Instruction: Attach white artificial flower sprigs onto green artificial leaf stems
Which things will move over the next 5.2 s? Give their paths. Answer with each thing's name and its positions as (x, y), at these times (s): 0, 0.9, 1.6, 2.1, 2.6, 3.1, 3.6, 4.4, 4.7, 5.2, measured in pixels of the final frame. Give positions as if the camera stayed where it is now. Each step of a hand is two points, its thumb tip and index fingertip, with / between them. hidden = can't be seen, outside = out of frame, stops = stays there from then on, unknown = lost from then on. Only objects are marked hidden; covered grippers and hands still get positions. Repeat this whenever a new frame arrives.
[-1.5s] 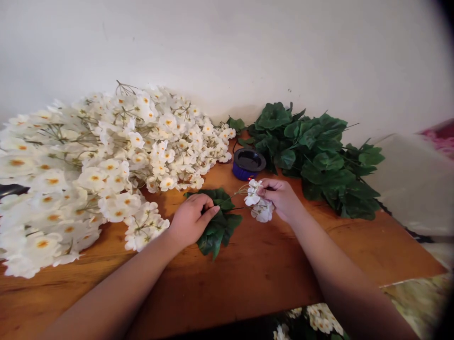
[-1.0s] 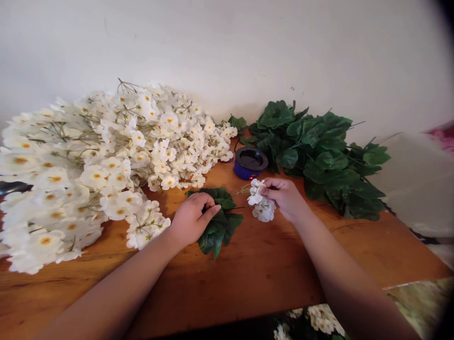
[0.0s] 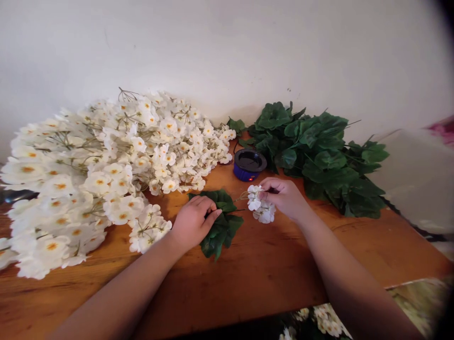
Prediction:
green leaf stem: (219, 225) (217, 231) (217, 231) (216, 232) (215, 233) (209, 240) (200, 242) (206, 247) stops
white flower sprig: (255, 197) (252, 198) (248, 204) (247, 204) (247, 205) (245, 202) (242, 199) stops
white flower sprig: (149, 230) (149, 230) (149, 230) (149, 230) (149, 230) (149, 230) (148, 229) (208, 198) (206, 198) (221, 208)
left hand: (218, 210)/(213, 216) (226, 212)/(223, 218) (219, 212)/(220, 219) (220, 214)/(219, 222) (221, 214)/(222, 221) (220, 220)/(216, 224) (216, 202)/(220, 198) (209, 211)/(212, 212) (203, 208)/(212, 200) (211, 218)/(216, 221)
right hand: (257, 195)/(262, 196) (245, 209)/(242, 201) (239, 214)/(248, 216) (238, 214)/(246, 216) (238, 215)/(245, 216) (243, 202)/(244, 186) (126, 246)/(128, 245) (201, 216)/(203, 213) (210, 214)/(218, 187) (204, 223)/(201, 212)

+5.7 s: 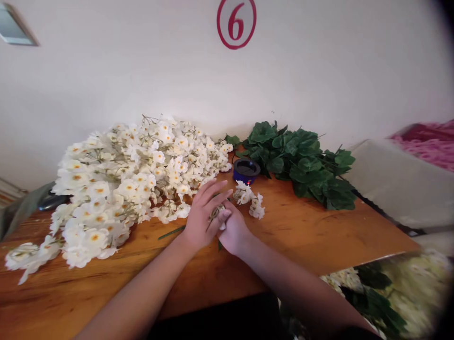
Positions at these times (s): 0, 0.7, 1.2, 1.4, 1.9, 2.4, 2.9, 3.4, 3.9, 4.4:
green leaf stem: (220, 228) (220, 228) (224, 218) (221, 223) (223, 223) (221, 224) (220, 226) (220, 224) stops
white flower sprig: (221, 216) (211, 210) (259, 172) (247, 179) (249, 177) (257, 160) (249, 161) (253, 158) (256, 157) (250, 194)
left hand: (229, 210)/(232, 192) (216, 197)/(226, 198) (227, 206)/(225, 211) (224, 214)/(223, 217) (223, 212)/(219, 214) (223, 215)/(220, 215) (222, 215)/(220, 217) (224, 214)/(221, 217) (221, 208)/(221, 211) (222, 207)/(222, 210)
right hand: (218, 198)/(215, 200) (218, 204)/(216, 207) (264, 172)/(271, 181) (253, 174)/(260, 182) (253, 174)/(261, 183) (260, 158)/(265, 161) (253, 160)/(253, 163) (254, 158)/(257, 161) (257, 157)/(265, 163) (250, 190)/(256, 196)

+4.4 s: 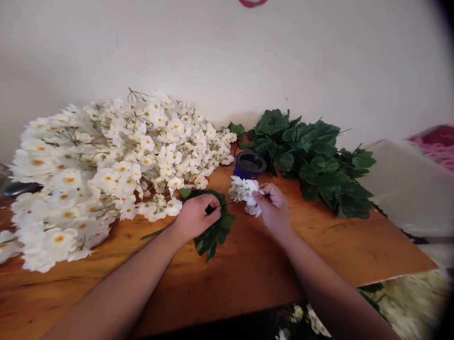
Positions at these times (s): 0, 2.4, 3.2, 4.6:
white flower sprig: (251, 193) (245, 208) (243, 208) hidden
right hand: (254, 191)/(260, 199) (240, 211)/(241, 213) (243, 214)/(237, 214) (287, 222)/(308, 205)

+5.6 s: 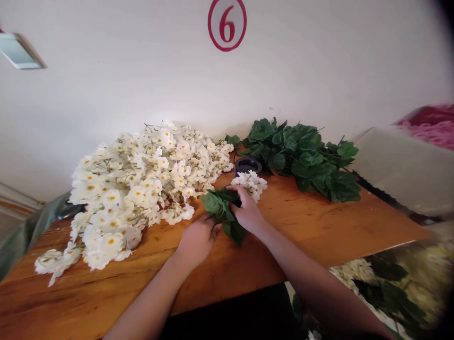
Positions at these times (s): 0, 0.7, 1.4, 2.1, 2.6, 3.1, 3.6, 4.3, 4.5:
green leaf stem: (227, 212) (221, 233) (228, 242) (225, 239) (225, 237) (220, 238) (219, 234) (218, 228) (218, 228)
white flower sprig: (177, 213) (177, 213) (177, 213) (177, 213) (177, 213) (177, 213) (174, 209) (214, 192) (215, 192)
left hand: (219, 224)/(217, 230) (208, 200)/(217, 199) (215, 236)/(223, 236) (227, 228)/(220, 222) (224, 221)/(221, 224) (222, 222)/(222, 217) unknown
right hand: (229, 203)/(226, 189) (229, 223)/(221, 214) (226, 223)/(220, 212) (227, 214)/(223, 211) (226, 213)/(219, 207) (189, 201)/(186, 194) (185, 203)/(177, 196) (221, 200)/(226, 203) (222, 196)/(224, 201)

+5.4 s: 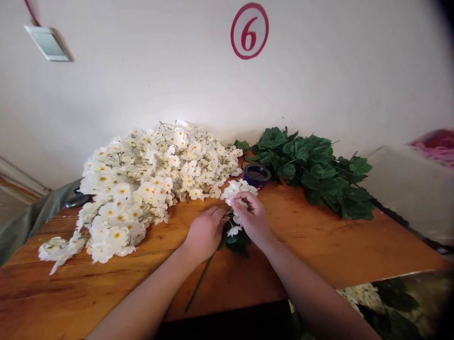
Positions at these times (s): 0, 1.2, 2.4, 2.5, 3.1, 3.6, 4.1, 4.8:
green leaf stem: (235, 238) (237, 241) (229, 233) (228, 234) (231, 229) (234, 226) (236, 221) (235, 220)
white flower sprig: (237, 203) (243, 198) (256, 165) (256, 165) (264, 159) (251, 203) stops
left hand: (225, 218)/(226, 223) (227, 223)/(236, 220) (226, 226)/(223, 232) (226, 226)/(222, 232) (228, 219)/(227, 223) stops
right hand: (232, 201)/(234, 202) (256, 191)/(256, 201) (252, 159)/(256, 164) (253, 159)/(256, 164) (261, 151)/(264, 158) (246, 192)/(252, 200) (247, 192)/(251, 200) (248, 218)/(243, 200)

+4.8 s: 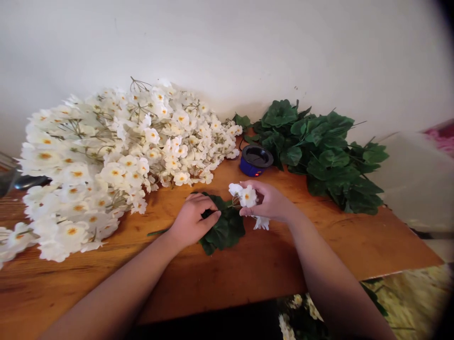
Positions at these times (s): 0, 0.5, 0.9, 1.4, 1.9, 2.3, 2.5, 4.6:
white flower sprig: (243, 195) (242, 201) (240, 203) (238, 200) (236, 200) (233, 198) (234, 195) (229, 200)
right hand: (240, 213)/(236, 191) (237, 207)/(234, 199) (235, 209)/(232, 202) (233, 208)/(233, 199) (232, 206)/(231, 198) (235, 204)/(231, 200) (233, 201)/(232, 196) (229, 191)/(224, 175)

